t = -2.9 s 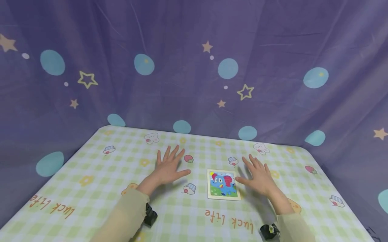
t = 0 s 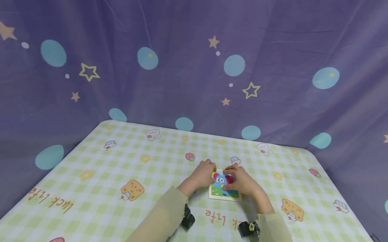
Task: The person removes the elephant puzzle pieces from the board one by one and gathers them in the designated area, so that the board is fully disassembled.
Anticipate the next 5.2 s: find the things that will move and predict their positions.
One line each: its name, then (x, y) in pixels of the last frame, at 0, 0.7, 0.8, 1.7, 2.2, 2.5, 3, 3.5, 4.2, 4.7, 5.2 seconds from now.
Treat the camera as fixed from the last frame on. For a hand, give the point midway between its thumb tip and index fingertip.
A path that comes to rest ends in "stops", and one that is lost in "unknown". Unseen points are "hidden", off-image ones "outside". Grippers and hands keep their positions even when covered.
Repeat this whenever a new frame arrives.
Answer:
yellow and red elephant-ear puzzle piece: (215, 175) (216, 175) (216, 175) (215, 173) (216, 174) (213, 174) (203, 173) (195, 172) (182, 170) (176, 166) (174, 167)
left hand: (211, 177) (212, 176) (212, 176) (211, 172) (211, 170) (209, 169) (198, 167) (189, 167) (178, 164) (171, 162) (170, 162)

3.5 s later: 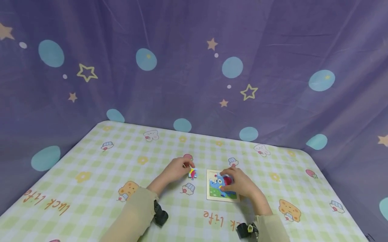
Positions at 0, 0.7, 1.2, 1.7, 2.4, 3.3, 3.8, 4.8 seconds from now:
yellow and red elephant-ear puzzle piece: (193, 173) (180, 171) (174, 167) (172, 168) (170, 166) stops
left hand: (188, 168) (176, 165) (169, 163) (168, 163) (166, 162) stops

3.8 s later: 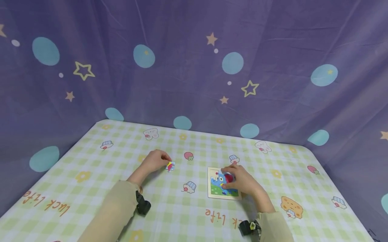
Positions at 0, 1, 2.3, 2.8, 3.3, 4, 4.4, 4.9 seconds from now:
left hand: (166, 161) (165, 161) (187, 166) (199, 173) (209, 179) stops

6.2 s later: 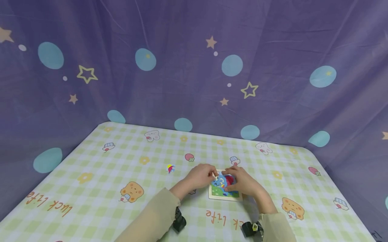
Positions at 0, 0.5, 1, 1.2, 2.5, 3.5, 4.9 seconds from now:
blue elephant-trunk puzzle piece: (216, 182) (212, 180) (202, 176) (198, 174) (169, 175) (169, 180) (168, 180)
left hand: (212, 178) (207, 175) (197, 172) (192, 171) (164, 171) (165, 176) (165, 175)

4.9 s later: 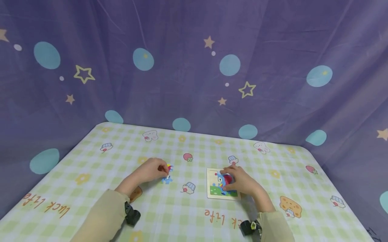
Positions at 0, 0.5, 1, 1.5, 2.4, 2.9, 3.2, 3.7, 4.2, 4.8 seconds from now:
green grass puzzle piece: (215, 191) (215, 191) (215, 191) (215, 191) (215, 191) (215, 190) (215, 190) (214, 190) (212, 188) (201, 184)
left hand: (163, 175) (178, 174) (194, 179) (207, 185) (210, 187) (211, 186) (210, 185) (209, 184) (206, 182) (195, 179)

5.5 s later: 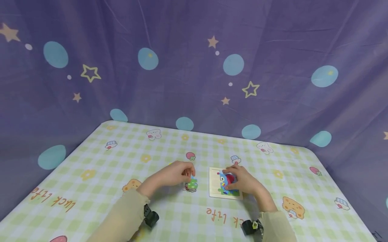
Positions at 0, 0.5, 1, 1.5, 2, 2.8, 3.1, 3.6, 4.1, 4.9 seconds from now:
green grass puzzle piece: (192, 184) (180, 184) (171, 187) (166, 190) (164, 192) (164, 193) (164, 192) (164, 192) hidden hidden
left hand: (187, 178) (177, 178) (167, 181) (162, 184) (161, 186) (161, 186) (164, 183) (180, 180) (198, 181) (215, 175)

